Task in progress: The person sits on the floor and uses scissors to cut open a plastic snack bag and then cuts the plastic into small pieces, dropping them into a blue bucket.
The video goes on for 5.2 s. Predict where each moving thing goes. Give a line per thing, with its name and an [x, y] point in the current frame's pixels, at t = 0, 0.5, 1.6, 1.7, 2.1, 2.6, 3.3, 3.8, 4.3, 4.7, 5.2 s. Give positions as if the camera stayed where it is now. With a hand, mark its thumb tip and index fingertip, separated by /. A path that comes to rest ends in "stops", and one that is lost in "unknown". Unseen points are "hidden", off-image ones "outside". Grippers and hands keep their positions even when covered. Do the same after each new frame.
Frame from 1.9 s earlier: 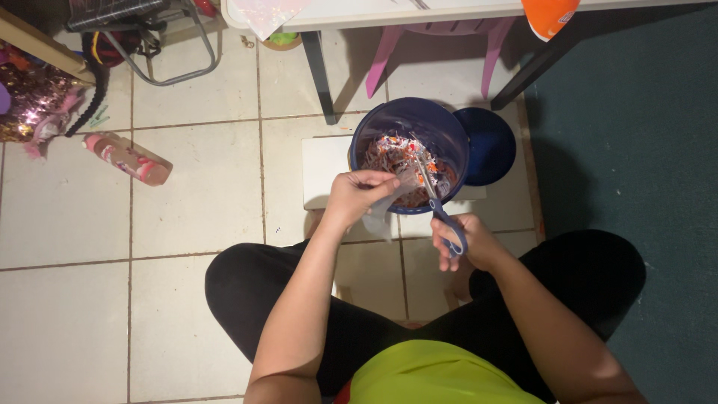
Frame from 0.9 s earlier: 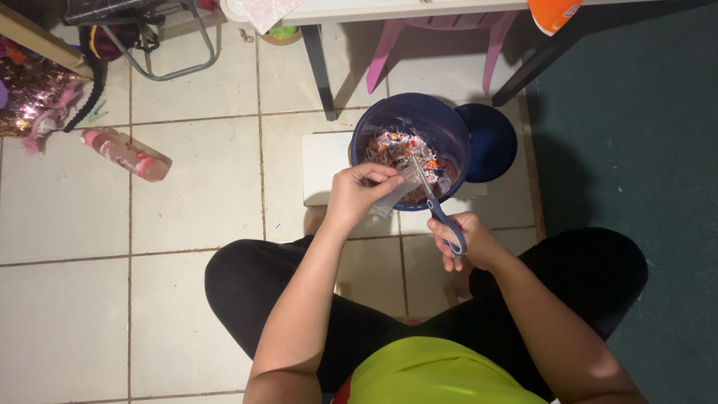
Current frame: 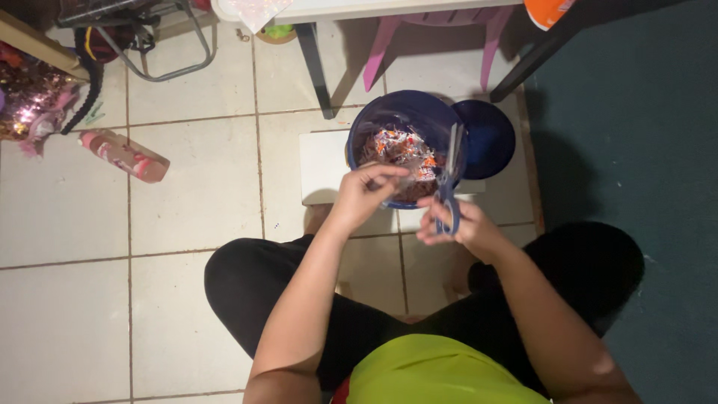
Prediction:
blue-handled scissors: [447, 182] [423, 210] [423, 202] [424, 203] [422, 212] [424, 204] [425, 202] [419, 213] [415, 215] [423, 204] [422, 207]
right hand: [438, 206]/[422, 208] [425, 232]/[421, 245] [424, 226]/[428, 245] [424, 227]/[429, 244] [423, 231]/[423, 250] [423, 227]/[431, 246] [425, 227]/[434, 245] [415, 233]/[421, 250] [413, 234]/[416, 251] [420, 226]/[425, 244] [419, 225]/[424, 245]

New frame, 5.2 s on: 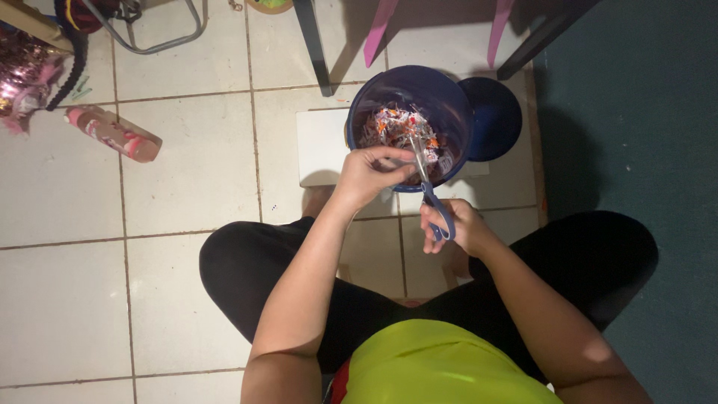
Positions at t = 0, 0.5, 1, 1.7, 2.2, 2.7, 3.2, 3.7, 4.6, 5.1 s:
blue-handled scissors: [426, 186] [431, 181] [426, 187] [429, 189] [433, 185] [424, 189] [425, 184] [451, 153] [466, 143] [471, 139]
clear plastic piece: [407, 166] [408, 162] [406, 165] [406, 166] [407, 167] [404, 165] [407, 169] [421, 179] stops
left hand: [410, 171]/[411, 157] [406, 168]/[407, 154] [407, 171]/[408, 158] [406, 173]/[408, 159] [405, 172]/[407, 158] [407, 172]/[408, 156] [408, 176]/[412, 162] [431, 188]/[418, 151] [529, 269]/[596, 224] [444, 208]/[413, 140]
right hand: [423, 205]/[426, 226] [426, 205]/[434, 226] [421, 207]/[426, 227] [426, 208]/[431, 229] [430, 204]/[434, 226] [418, 208]/[424, 228] [421, 206]/[431, 226] [430, 177]/[425, 178] [444, 164]/[437, 166] [448, 169]/[444, 168]

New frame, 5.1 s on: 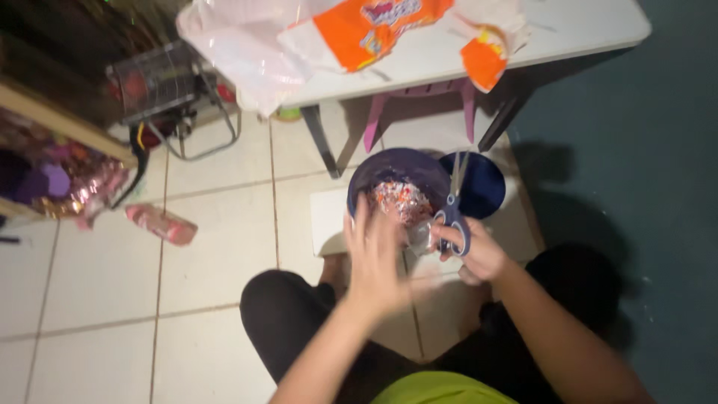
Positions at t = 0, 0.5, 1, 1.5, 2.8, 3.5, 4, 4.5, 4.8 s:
blue-handled scissors: [452, 203] [437, 236] [419, 247] [419, 245] [416, 245] [418, 240] [415, 245] [415, 242] [412, 240]
clear plastic piece: [417, 236] [395, 220] [389, 227] stops
left hand: [427, 257]/[390, 204] [384, 219]/[385, 213] stops
right hand: [436, 229]/[434, 229] [434, 247]/[422, 259] [418, 264]/[424, 285] [417, 263]/[425, 284] [413, 261]/[423, 284] [415, 258]/[426, 279] [413, 259]/[421, 282] [412, 260]/[423, 280] [412, 254]/[426, 276]

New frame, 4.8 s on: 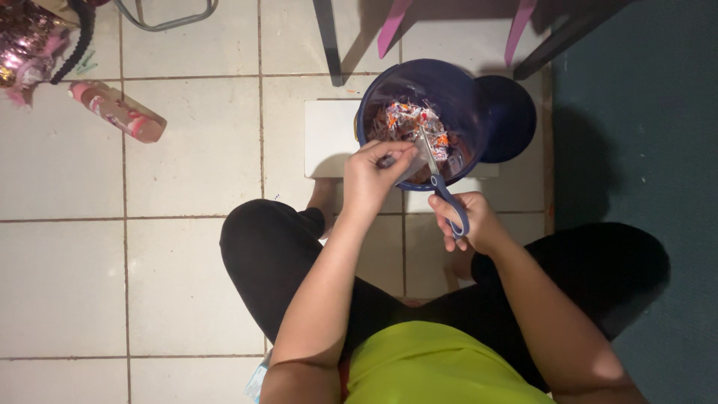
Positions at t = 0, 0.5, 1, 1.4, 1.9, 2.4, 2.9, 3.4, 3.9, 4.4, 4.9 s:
blue-handled scissors: [436, 180] [438, 181] [476, 154] [447, 189] [440, 181] [440, 184] [431, 192] stops
clear plastic piece: [415, 159] [416, 163] [433, 165] [414, 144] [417, 158] [417, 153] [416, 153] [416, 154] [420, 162] [416, 156] [417, 157]
left hand: [412, 154]/[408, 145] [412, 159]/[411, 151] [430, 175]/[426, 154] [407, 152]/[401, 135] [414, 163]/[414, 151] [407, 158]/[407, 147] [407, 159]/[406, 147] [408, 161]/[407, 147] [411, 168]/[411, 153] [409, 163]/[408, 149] [409, 162]/[408, 147]
right hand: [433, 197]/[444, 224] [435, 201]/[442, 225] [447, 174]/[441, 176] [440, 205]/[433, 219] [433, 203]/[435, 223] [433, 206]/[438, 227] [424, 210]/[427, 231] [426, 206]/[433, 228] [427, 206]/[434, 226] [424, 208]/[424, 229] [424, 208]/[431, 230]

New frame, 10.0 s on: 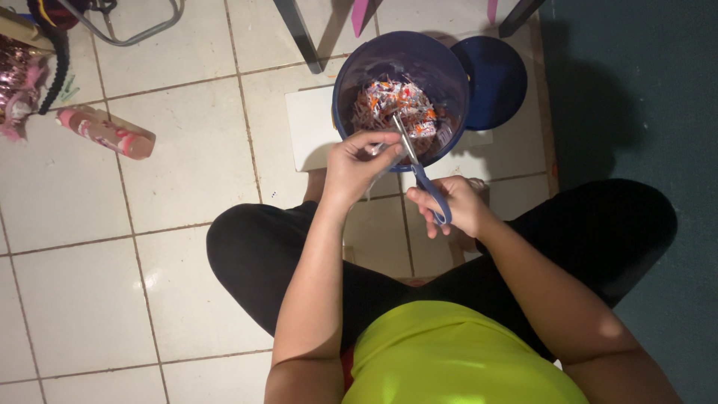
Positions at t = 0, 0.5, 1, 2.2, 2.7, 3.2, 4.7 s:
blue-handled scissors: [417, 168] [443, 141] [422, 174] [424, 161] [419, 170] stops
clear plastic piece: [397, 148] [418, 150] [398, 140] [403, 146] [402, 141] stops
left hand: [399, 151]/[398, 138] [407, 168]/[411, 145] [393, 148]/[392, 136] [397, 152]/[398, 137] [397, 150]/[397, 136] [394, 148]/[395, 133] [396, 146]/[396, 128]
right hand: [411, 192]/[422, 210] [422, 164]/[420, 167] [417, 197]/[419, 213] [417, 185]/[428, 204] [415, 192]/[422, 211] stops

